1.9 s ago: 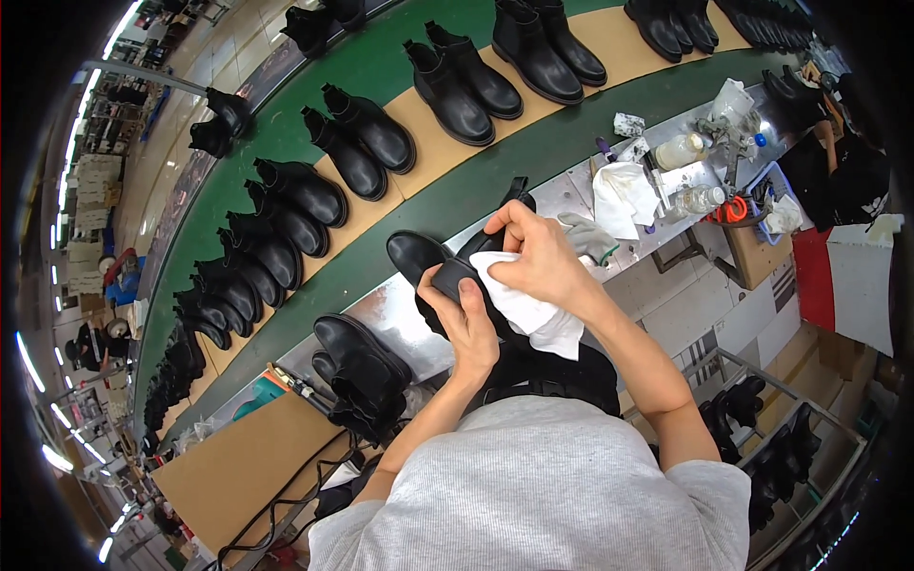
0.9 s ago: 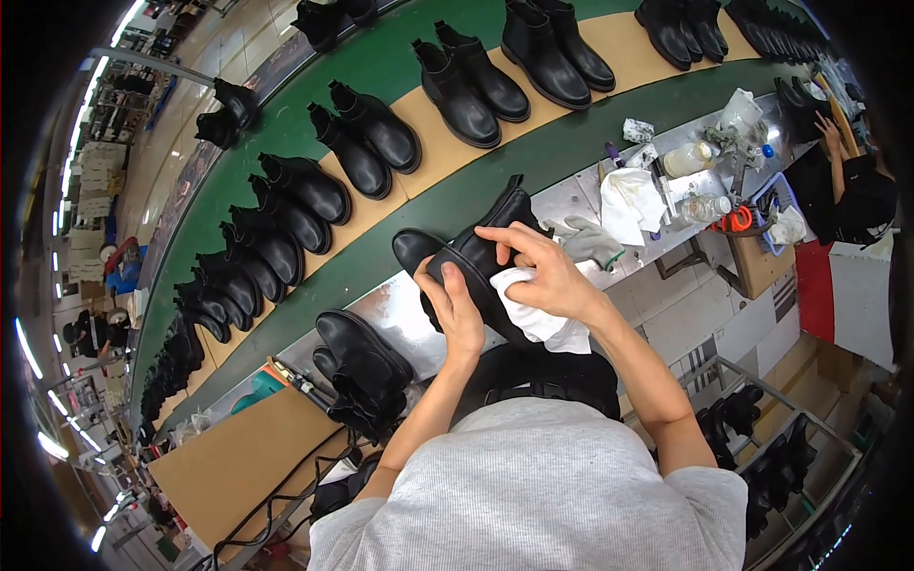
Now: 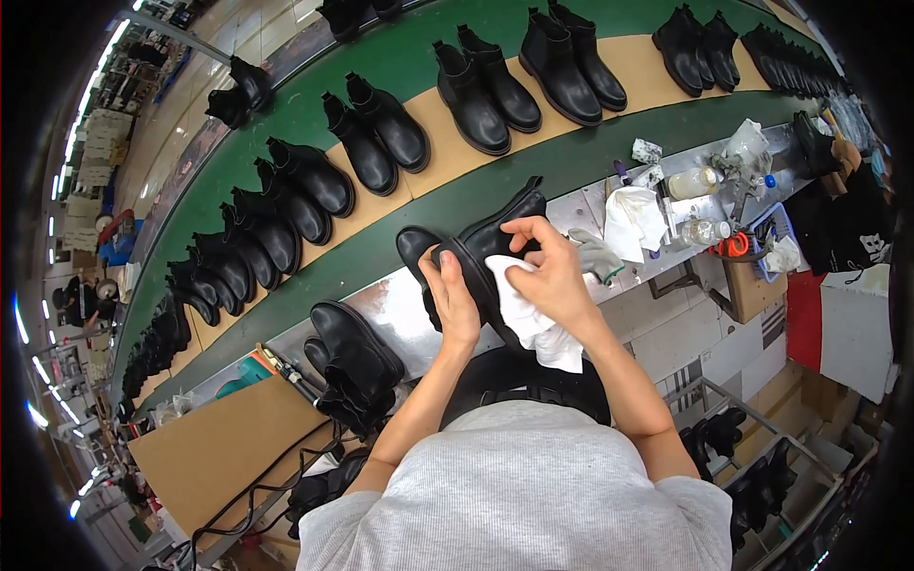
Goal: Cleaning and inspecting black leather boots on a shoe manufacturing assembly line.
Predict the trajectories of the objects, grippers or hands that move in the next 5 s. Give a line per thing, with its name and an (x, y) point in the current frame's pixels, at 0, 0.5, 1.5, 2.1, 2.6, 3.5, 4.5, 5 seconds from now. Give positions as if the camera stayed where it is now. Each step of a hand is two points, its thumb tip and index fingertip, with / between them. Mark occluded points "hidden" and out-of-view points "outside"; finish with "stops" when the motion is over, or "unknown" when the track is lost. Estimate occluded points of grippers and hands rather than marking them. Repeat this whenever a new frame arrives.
black leather ankle boot: (488, 260) (464, 242) (436, 234) (473, 226) (502, 232) (498, 240) (497, 193) (497, 183)
white cleaning cloth: (534, 317) (598, 293) (538, 283) stops
stained white rag: (634, 221) (634, 221) (634, 221) (668, 248) (696, 194) (700, 230) (565, 273) (564, 267)
plastic bottle of cream liquid: (691, 183) (691, 183) (691, 183) (691, 183) (704, 178) (743, 177) (703, 201) (703, 201)
left hand: (439, 257)/(445, 247) (374, 241)/(397, 228) (352, 233)/(374, 218) (392, 215)/(408, 203) (428, 207)/(446, 195) (433, 217)/(440, 205) (491, 216)/(444, 197) (476, 193)/(440, 181)
right hand: (514, 265)/(509, 232) (612, 233)/(600, 222) (574, 231)/(584, 214) (675, 230)/(671, 219) (697, 172)/(694, 167) (712, 209)/(723, 189) (520, 209)/(531, 197) (518, 204)/(531, 183)

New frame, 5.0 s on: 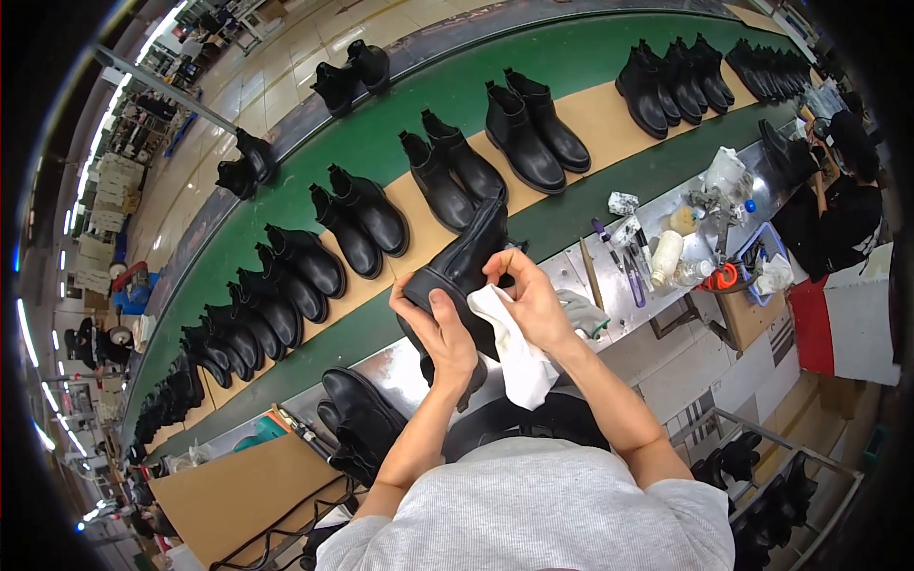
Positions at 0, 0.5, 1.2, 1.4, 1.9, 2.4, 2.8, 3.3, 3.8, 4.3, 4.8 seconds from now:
black leather ankle boot: (460, 271) (345, 272) (406, 389) (394, 387) (401, 370) (246, 416) (134, 365) (168, 397) (179, 395) hidden hidden
black leather ankle boot: (442, 383) (442, 383) (442, 383) (442, 383) (418, 362) (237, 363) (128, 346) (163, 370) (189, 370) hidden hidden
stained white rag: (517, 350) (598, 300) (609, 273) stops
bunch of black boots: hidden hidden hidden hidden hidden hidden hidden hidden hidden (193, 365) (237, 332)
bunch of black boots: hidden hidden hidden hidden hidden hidden hidden hidden hidden (175, 380) (207, 341)
left hand: (434, 291)/(407, 277) (315, 308)/(290, 306) (441, 422)/(403, 419) (422, 441)/(390, 423) (433, 380)/(424, 376) (269, 376)/(270, 361) (154, 371)/(153, 372) (184, 399)/(187, 401) (190, 382)/(185, 390) (208, 340)/(198, 335) (221, 344)/(205, 330)
right hand: (475, 294)/(487, 271) (607, 258)/(608, 238) (671, 235)/(684, 218) (568, 309)/(565, 275) (557, 313)/(542, 294) (496, 328)/(480, 304) (509, 364)/(496, 334) (487, 328)/(474, 310) (395, 333)/(396, 322) (248, 324)/(236, 301) (227, 335)/(230, 314)

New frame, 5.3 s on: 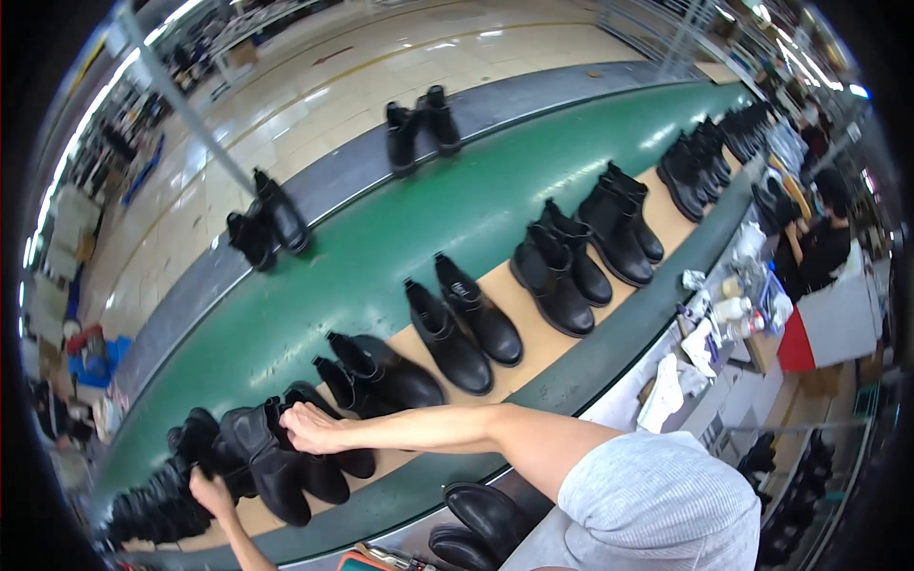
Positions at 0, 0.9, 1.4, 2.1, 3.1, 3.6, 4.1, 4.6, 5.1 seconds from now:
bunch of black boots: (264, 454) (764, 162) (648, 116) (619, 146) stops
bunch of black boots: (203, 450) (690, 120) (618, 90) (622, 231) stops
black leather Chelsea boot: (320, 468) (320, 468) (320, 468) (320, 468) (563, 457) (592, 419) (519, 406) (538, 427) (548, 451)
black leather Chelsea boot: (347, 454) (347, 454) (347, 454) (347, 454) (567, 418) (566, 375) (556, 419) (589, 390) (631, 377)
left hand: (206, 473)/(195, 461) (572, 74)/(547, 62) (578, 82)/(572, 73) (390, 254)/(364, 259) (644, 470)/(643, 458) (569, 490)/(592, 460) (601, 448)/(608, 430) (568, 462)/(566, 440) (627, 451)/(625, 431)
right hand: (291, 429)/(294, 427) (762, 160)/(763, 159) (656, 99)/(657, 100) (670, 159)/(662, 140) (625, 408)/(603, 404) (637, 389)/(621, 411) (660, 384)/(621, 401) (661, 390)/(633, 378) (656, 363)/(636, 396)

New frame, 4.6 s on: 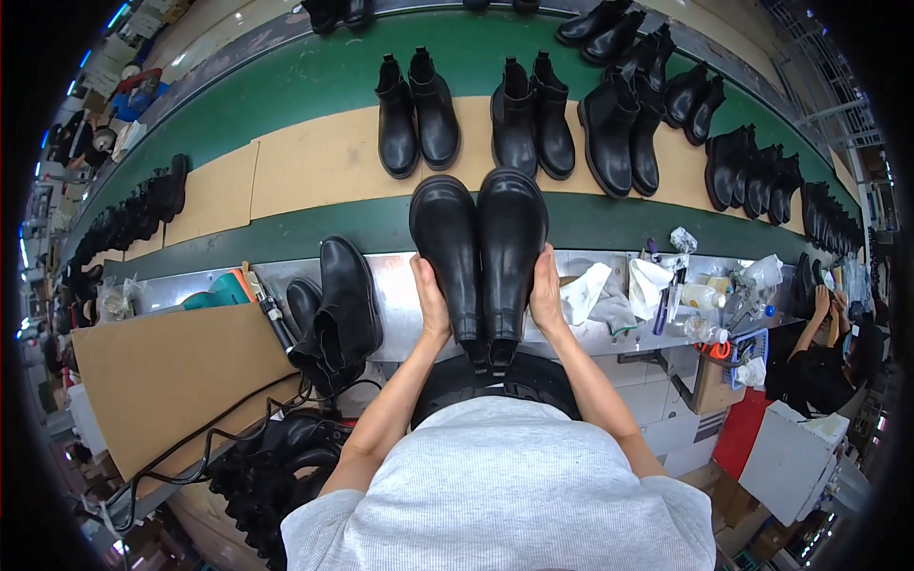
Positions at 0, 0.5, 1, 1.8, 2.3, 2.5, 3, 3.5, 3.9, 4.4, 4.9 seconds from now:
white cleaning cloth: (583, 293) (583, 293) (583, 293) (583, 293) (583, 293) (583, 293) (589, 309) (639, 382) (679, 342) (651, 343) (524, 357)
black leather Chelsea boot: (447, 264) (432, 281) (464, 264) (450, 213) (424, 243) (419, 267) (464, 255) (480, 255) (484, 253) (463, 258) (478, 274)
black leather Chelsea boot: (510, 260) (545, 269) (536, 251) (500, 205) (500, 251) (499, 290) stops
left hand: (418, 262)/(437, 253) (468, 281)/(485, 270) (448, 273)/(440, 247) (419, 231)/(434, 244) (396, 256)/(420, 263) (383, 289)/(399, 281) (456, 303)/(420, 254) (460, 292)/(427, 246) (463, 289)/(424, 249) (457, 305)/(418, 264) (488, 319)/(433, 276)
right hand: (543, 256)/(534, 243) (557, 231)/(516, 244) (557, 220)/(550, 222) (533, 215)/(516, 229) (530, 256)/(508, 256) (535, 311)/(537, 297) (615, 290)/(618, 288) (636, 387)/(634, 384) (714, 338)/(713, 330) (678, 341)/(688, 330) (535, 337)/(530, 283)

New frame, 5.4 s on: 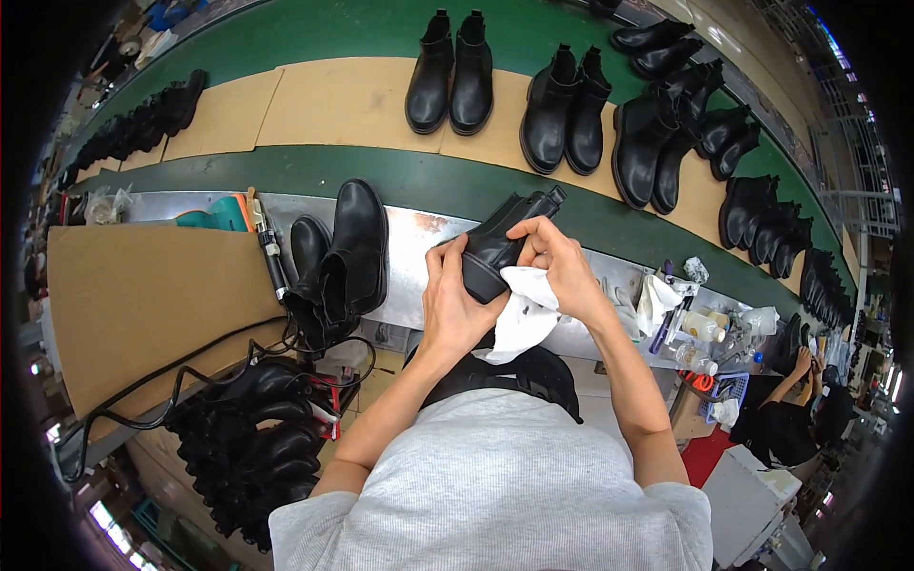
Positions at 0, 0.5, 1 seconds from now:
left hand: (506, 294)/(461, 236) (525, 304)/(482, 244) (504, 283)/(460, 227)
right hand: (508, 273)/(517, 242) (544, 261)/(541, 243) (509, 263)/(514, 232)

